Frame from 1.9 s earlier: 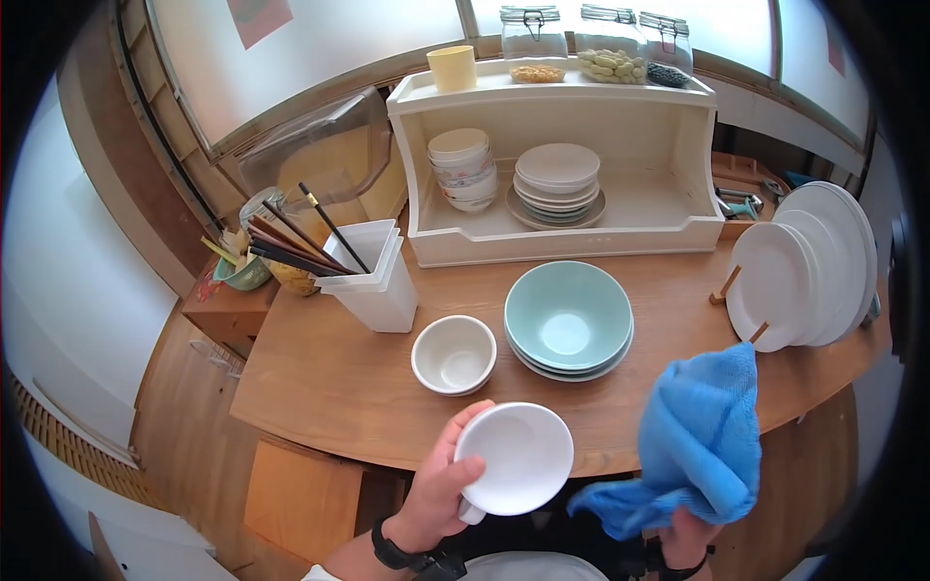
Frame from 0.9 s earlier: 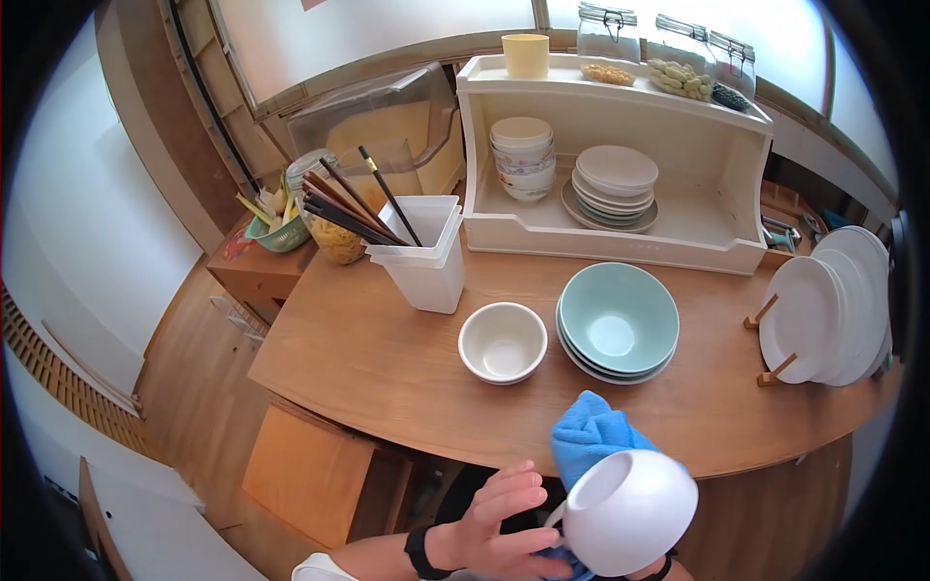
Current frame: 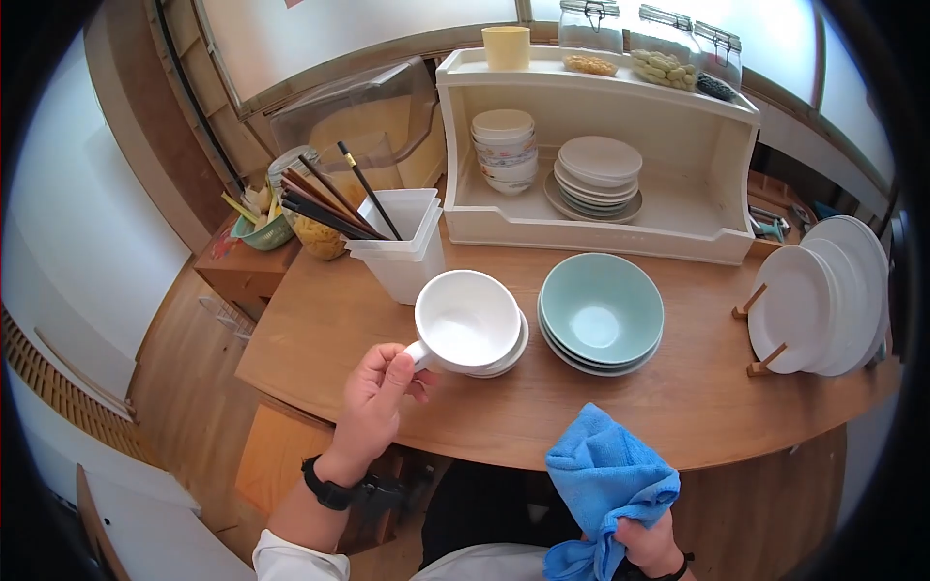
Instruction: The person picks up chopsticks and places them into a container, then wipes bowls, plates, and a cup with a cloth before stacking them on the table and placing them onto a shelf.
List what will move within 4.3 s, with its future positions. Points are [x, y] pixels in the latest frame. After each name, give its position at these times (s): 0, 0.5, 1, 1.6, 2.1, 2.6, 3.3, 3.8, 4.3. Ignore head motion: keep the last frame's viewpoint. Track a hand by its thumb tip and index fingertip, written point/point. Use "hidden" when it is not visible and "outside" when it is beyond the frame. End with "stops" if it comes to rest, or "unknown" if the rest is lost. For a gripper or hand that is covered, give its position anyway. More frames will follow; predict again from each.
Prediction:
white cup with handle: [466, 320] [483, 318] stops
blue cloth: [607, 482] [610, 485] [612, 486] [714, 287] [667, 288] [697, 331] [706, 343] [675, 333] [621, 377]
teal bowl: [600, 308] [600, 308] [600, 308] [600, 308] [596, 306] [623, 330] [647, 310] [629, 353] [625, 379]
left hand: [401, 356]/[420, 356] [416, 334]/[430, 343] [416, 313]/[432, 319] [546, 429]/[550, 382] [584, 372]/[549, 332] [601, 388]/[564, 333] [657, 328]/[608, 281] [632, 380]/[597, 300] [591, 459]/[579, 340]
right hand: [619, 526]/[614, 472] [616, 525]/[615, 472] [621, 524]/[618, 474] [706, 318]/[714, 283] [649, 279]/[646, 264] [684, 309]/[679, 300] [701, 318]/[693, 304] [671, 380]/[694, 324] [611, 452]/[596, 420]

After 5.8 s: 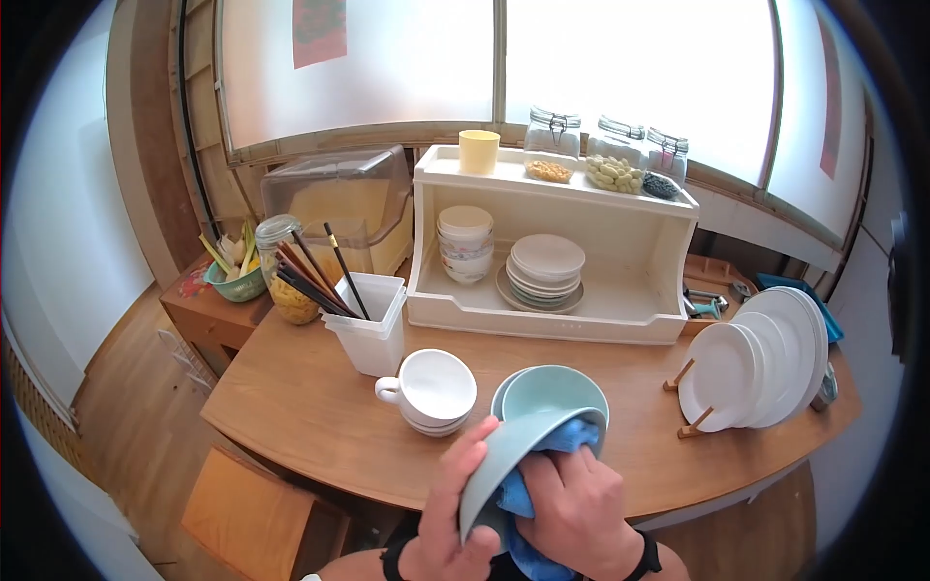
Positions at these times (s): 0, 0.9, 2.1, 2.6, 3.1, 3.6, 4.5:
blue cloth: [545, 465] [588, 444] [615, 473] [634, 474] [658, 546] [709, 518] [687, 527]
teal bowl: [516, 462] [527, 523] [582, 545] [592, 550] [642, 505] [654, 463] [650, 431]
left hand: [489, 531]/[475, 442] [487, 572]/[513, 502] outside/[531, 549] outside/[541, 536] [602, 523]/[605, 474] [632, 481]/[628, 495] [613, 502]/[609, 488]
right hand: [518, 497]/[525, 462] [566, 508]/[591, 465] [550, 535]/[550, 481] [593, 543]/[589, 485] [668, 533]/[669, 498] [725, 517]/[728, 498] [699, 534]/[706, 504]

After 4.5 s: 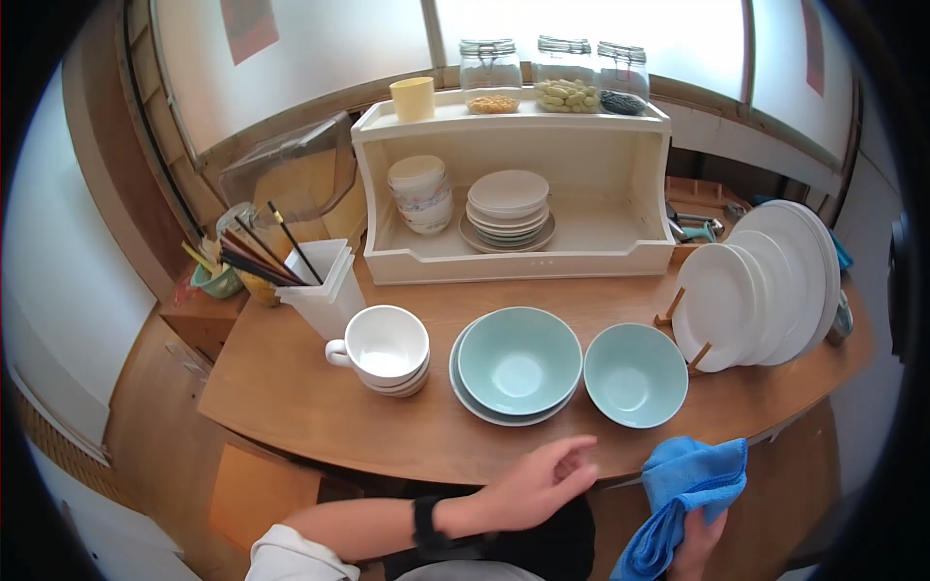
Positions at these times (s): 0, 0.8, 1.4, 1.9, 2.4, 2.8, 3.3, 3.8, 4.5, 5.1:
blue cloth: [686, 491] [647, 510] [634, 493] [561, 447] [469, 437] [461, 449] [465, 444] [463, 449] [450, 443] [586, 445]
teal bowl: [519, 360] [527, 361] [512, 370] [482, 525] [517, 502] [512, 513] [493, 517] [470, 520] [493, 509] [435, 439]
left hand: [589, 463]/[588, 446] [491, 372]/[469, 334] [441, 378]/[436, 346] [447, 569]/[461, 498] outside/[438, 530] [454, 574]/[456, 524] unknown
right hand: [697, 502]/[709, 462] [651, 524]/[664, 482] [628, 529]/[646, 472] [540, 513]/[559, 453] [533, 508]/[536, 430] [511, 480]/[510, 404] [459, 452]/[454, 380] [405, 447]/[400, 390] [451, 442]/[450, 396] [566, 496]/[570, 454]

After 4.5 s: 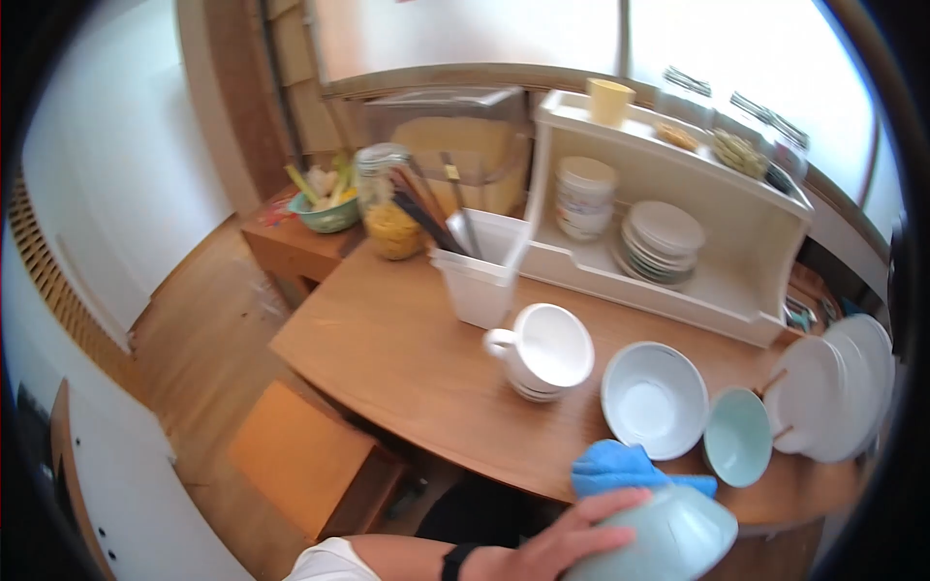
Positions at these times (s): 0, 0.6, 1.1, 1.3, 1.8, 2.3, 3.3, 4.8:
blue cloth: [622, 471] [718, 491] [565, 516] [596, 504] [583, 533] [633, 480] [676, 484] [715, 574]
teal bowl: [661, 537] [584, 461] [610, 489] [611, 486] [584, 500] [599, 528] [599, 543] [746, 434]
left hand: outside/[631, 529] [532, 433]/[570, 422] [569, 509]/[580, 436] [573, 502]/[584, 434] [495, 511]/[540, 448] outside/[552, 497] [567, 562]/[580, 501] [747, 439]/[735, 408]
right hand: [635, 472]/[626, 423] [693, 532]/[700, 496] [567, 558]/[559, 521] [600, 558]/[597, 519] outside/[597, 573] [601, 550]/[624, 490] [643, 535]/[662, 493] outside/[722, 561]

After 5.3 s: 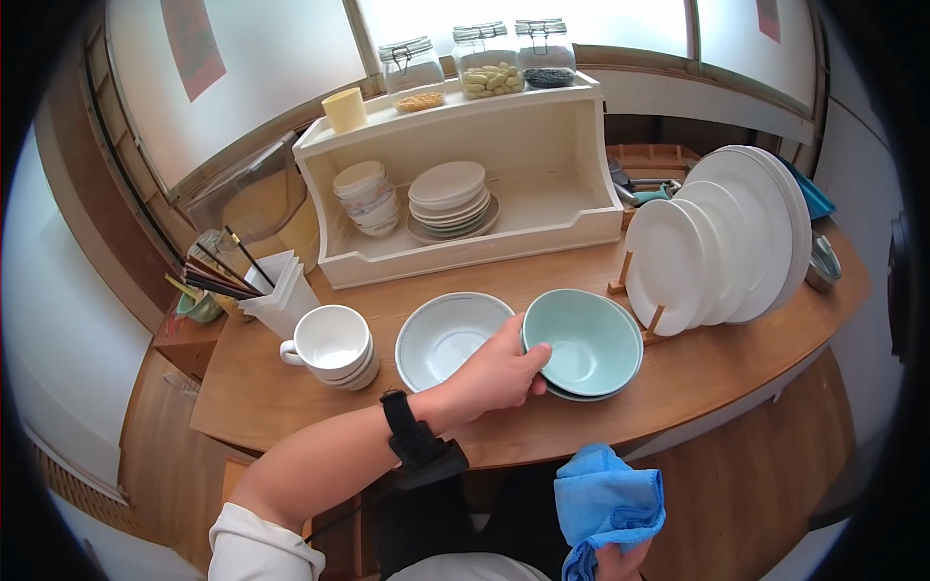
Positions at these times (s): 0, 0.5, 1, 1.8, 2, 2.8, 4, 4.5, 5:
blue cloth: [607, 504] [601, 507] [584, 497] [538, 482] [440, 452] [380, 488] [462, 412] [378, 419] [385, 426]
wide white bowl with blue pattern: [450, 341] [450, 341] [450, 341] [438, 429] [419, 455] [368, 445] [425, 481] [358, 466] [410, 477]
left hand: [553, 346]/[542, 324] [544, 359]/[538, 338] [407, 391]/[425, 391] [380, 424]/[410, 419] [376, 453]/[398, 427] [346, 485]/[356, 432] [385, 541]/[364, 482] [351, 528]/[309, 459] [358, 516]/[363, 456]
right hand: [598, 544]/[621, 485] [589, 545]/[618, 484] [573, 540]/[603, 474] outside/[550, 508] [432, 515]/[448, 456] [372, 501]/[367, 475] [497, 462]/[505, 419] [439, 458]/[401, 433] unknown

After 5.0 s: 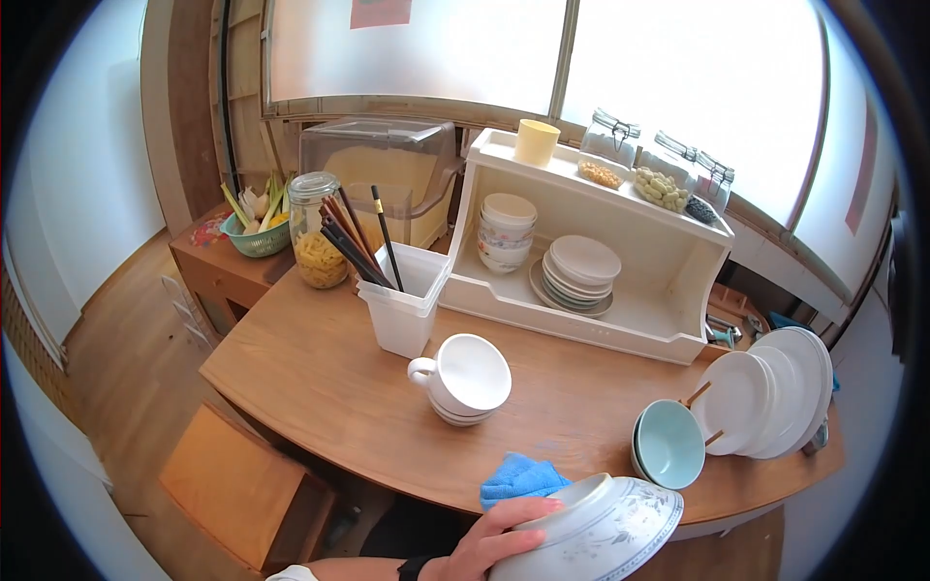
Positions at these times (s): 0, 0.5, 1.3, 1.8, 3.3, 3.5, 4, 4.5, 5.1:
blue cloth: [522, 478] [518, 483] [596, 546] [664, 542] [715, 478] [715, 475] [715, 475] [706, 486] [624, 519]
wide white bowl with blue pattern: [593, 533] [582, 533] [563, 472] [566, 450] [574, 439] [574, 439] [574, 439] [576, 439] [554, 469]
left hand: [509, 567]/[519, 509] outside/[523, 514] [500, 471]/[512, 456] [526, 431]/[535, 432] [525, 478]/[513, 442] [470, 485]/[469, 451] [499, 498]/[500, 458] [550, 449]/[539, 416] [513, 480]/[519, 447]

